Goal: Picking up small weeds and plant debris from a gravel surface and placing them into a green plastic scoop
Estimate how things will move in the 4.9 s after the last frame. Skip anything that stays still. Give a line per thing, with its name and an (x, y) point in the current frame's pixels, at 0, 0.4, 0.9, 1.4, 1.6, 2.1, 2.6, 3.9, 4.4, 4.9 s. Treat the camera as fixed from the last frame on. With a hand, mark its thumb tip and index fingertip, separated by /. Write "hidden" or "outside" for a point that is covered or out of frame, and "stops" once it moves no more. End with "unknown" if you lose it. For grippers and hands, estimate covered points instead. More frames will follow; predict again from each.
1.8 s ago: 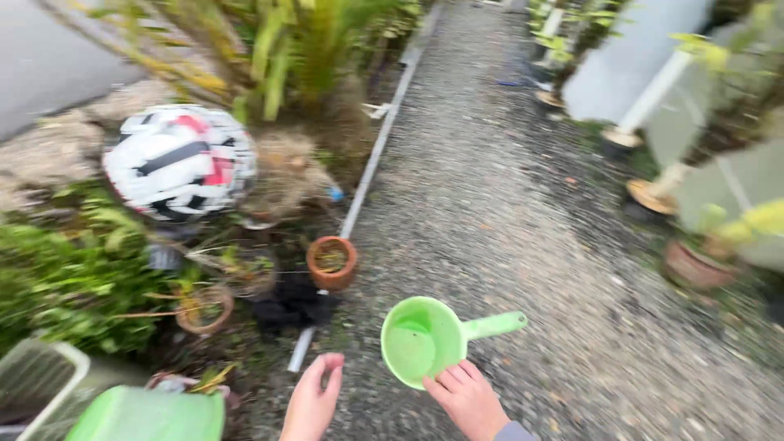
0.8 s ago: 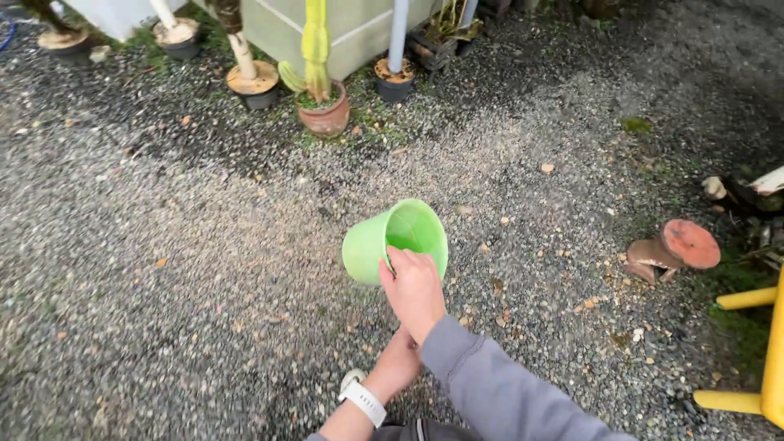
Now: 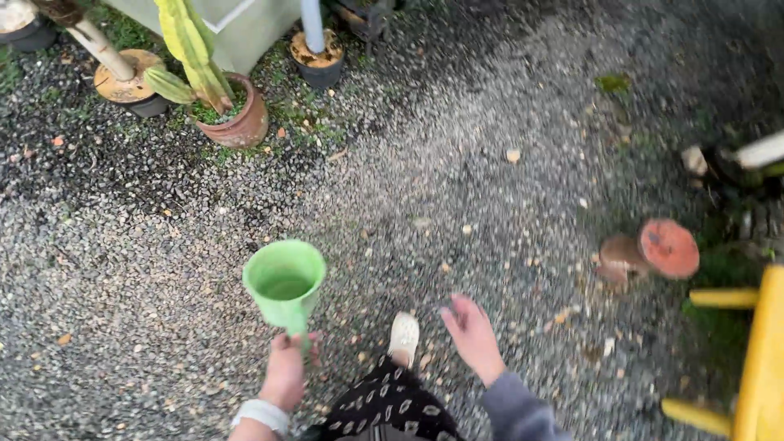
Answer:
green plastic scoop: (285, 283) (279, 231) (314, 216) (333, 202) (342, 203) (350, 208) stops
small weed clump with roots: hidden hidden hidden (416, 215) (416, 215) (418, 216) (420, 215) (424, 209) (386, 216) (346, 224)
left hand: (304, 335)/(309, 333) (299, 268)/(302, 278) (314, 262)/(305, 259) (330, 242)/(325, 239) (335, 241)/(330, 237) (342, 243)/(336, 240) (340, 240)/(330, 232) (347, 230)/(360, 214) (349, 232)/(363, 219) (345, 232)/(338, 206)
right hand: (440, 313)/(450, 295) (475, 277)/(480, 271) (420, 250)/(426, 238) (414, 225)/(411, 220) (420, 223)/(414, 220) (422, 222)/(419, 221) (425, 219)/(423, 219) (420, 208)/(421, 208) (360, 211)/(355, 205) (421, 209)/(426, 203)

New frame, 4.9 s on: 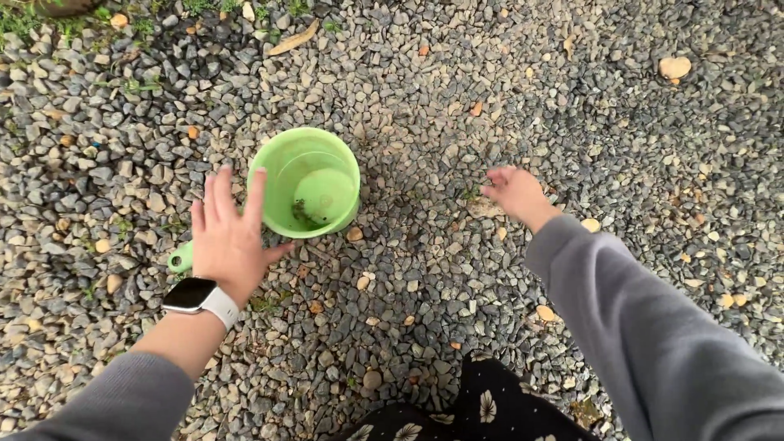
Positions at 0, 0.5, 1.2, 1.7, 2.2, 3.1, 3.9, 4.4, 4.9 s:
small green weed sprig: (469, 194) (469, 194) (471, 194) (484, 161) (430, 172) (312, 197) stops
dark mossy weed clump: hidden hidden hidden hidden hidden (415, 193) (415, 193) (415, 193) (424, 175)
left hand: (291, 247)/(264, 172) (265, 242)/(249, 186) (271, 236)/(243, 182) (269, 238)/(238, 183) (221, 239)/(199, 193) (244, 324)/(248, 284) (263, 317)/(263, 282) (265, 310)/(267, 278) (266, 313)/(273, 280)
right hand: (479, 183)/(487, 169) (458, 203)/(463, 180) (477, 195)/(474, 190) (485, 172)/(485, 165) (452, 174)/(446, 166) (419, 181)/(418, 168) (418, 195)/(420, 194) (433, 184)/(435, 180) (442, 180)/(442, 176)

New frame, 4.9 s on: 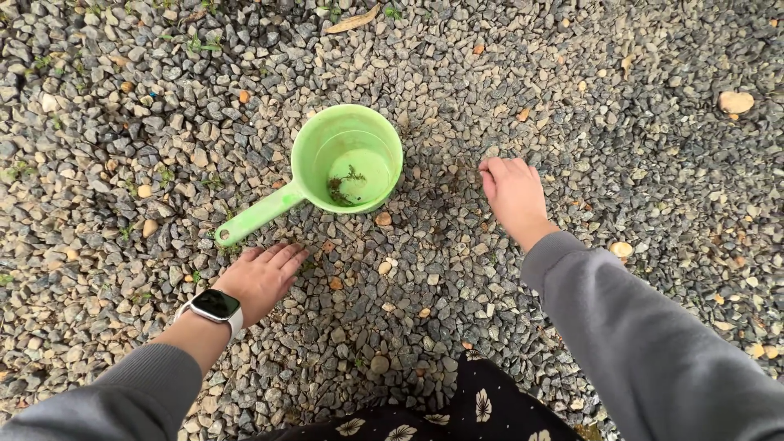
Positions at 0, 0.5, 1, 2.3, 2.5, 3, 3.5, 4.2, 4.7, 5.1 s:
dark mossy weed clump: (467, 170) (482, 150) (339, 188) (339, 188) (339, 188) (339, 188) (339, 188) (339, 188) hidden hidden
leafy green weed tuft: hidden (297, 266) (297, 266) (297, 266) (297, 266) (299, 266) hidden hidden (347, 158) (343, 170)
left hand: (292, 279)/(303, 249) (284, 286)/(302, 258) (269, 290)/(291, 263) (279, 287)/(283, 261) (283, 279)/(283, 256) (295, 279)/(295, 266) (282, 279)/(289, 270) (283, 282)/(290, 267) (343, 174)/(345, 157) (309, 226)/(324, 203)
right hand: (485, 177)/(485, 173) (468, 162)/(466, 155) (419, 163)/(425, 159) (383, 227)/(387, 220) (387, 232)/(392, 223) (433, 188)/(437, 183) (400, 136)/(403, 126) (501, 187)/(500, 171) (514, 215)/(512, 201) (496, 263)/(498, 247)

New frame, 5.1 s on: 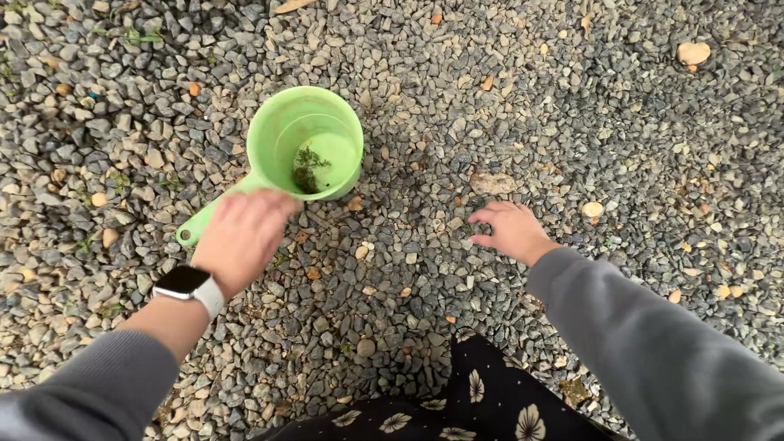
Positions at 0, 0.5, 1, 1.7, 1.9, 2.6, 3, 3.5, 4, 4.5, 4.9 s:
left hand: (275, 222)/(286, 197) (235, 309)/(278, 295) (203, 320)/(247, 307) (157, 296)/(172, 278) (122, 292)/(146, 273) (134, 309)/(134, 283) (134, 324)/(142, 297) (167, 371)/(168, 342) (163, 355)/(168, 343) (167, 351)/(166, 344) (152, 348)/(164, 324)
right hand: (473, 240)/(474, 223) (472, 232)/(474, 230) (480, 214)/(482, 208) (363, 89)/(356, 80) (238, 189)/(242, 175) (267, 276)/(266, 264) (263, 270)/(268, 264) (236, 284)/(227, 279) (240, 300)/(232, 299) (235, 293)/(241, 293) (219, 290)/(224, 285)

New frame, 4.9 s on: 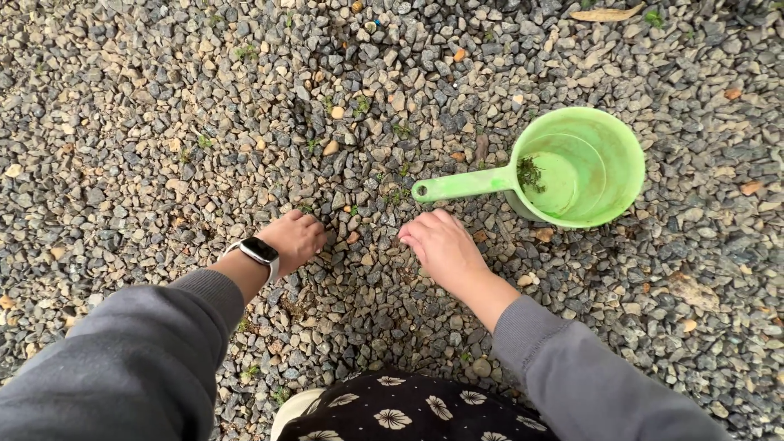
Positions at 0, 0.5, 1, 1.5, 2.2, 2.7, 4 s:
small brown-rooted weed: hidden (317, 225) (395, 204) (507, 174) stops
left hand: (308, 248)/(322, 233) (320, 214)/(318, 208) (414, 134)/(406, 140) (405, 158)/(382, 158) (360, 223)/(361, 217) (363, 191)/(362, 188) (369, 198)/(376, 189)
right hand: (405, 240)/(407, 236) (430, 235)/(431, 226) (508, 182)/(507, 172) (587, 170)/(594, 157) (572, 197)/(585, 178) (563, 200)/(568, 176) (569, 220)/(574, 195)

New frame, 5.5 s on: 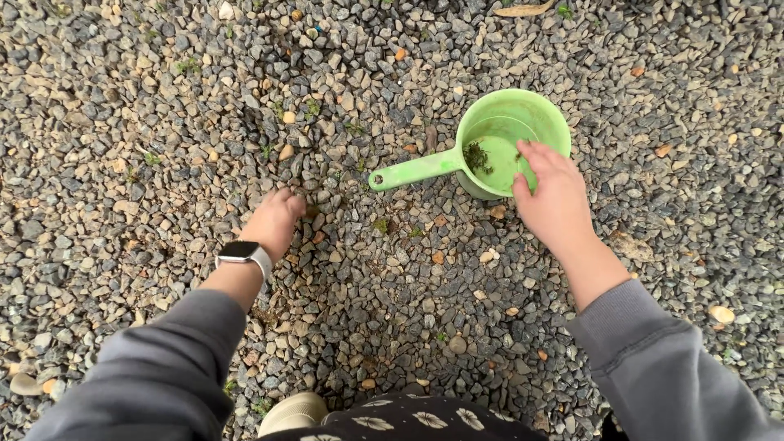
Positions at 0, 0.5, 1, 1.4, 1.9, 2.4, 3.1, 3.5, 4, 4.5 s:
green plastic scoop: (508, 146) (508, 146) (505, 142) (448, 57) (120, 77) (137, 180) (135, 201) (110, 169) stops
left hand: (302, 204)/(302, 199) (452, 119)/(452, 110) (424, 181)/(430, 136) (375, 135)/(359, 117) (123, 195)/(102, 182) (144, 278)/(117, 269) (165, 296)/(167, 291) (192, 255)/(171, 240) (150, 277)/(172, 266) (216, 345)/(212, 329)
right hand: (523, 173)/(524, 139) (528, 174)/(529, 143) (551, 186)/(552, 155) (534, 196)/(541, 164) (354, 251)/(351, 232) (250, 283)/(242, 264) (261, 278)/(254, 276) (269, 270)/(267, 265) (266, 258)/(268, 251) (271, 230)/(257, 223)

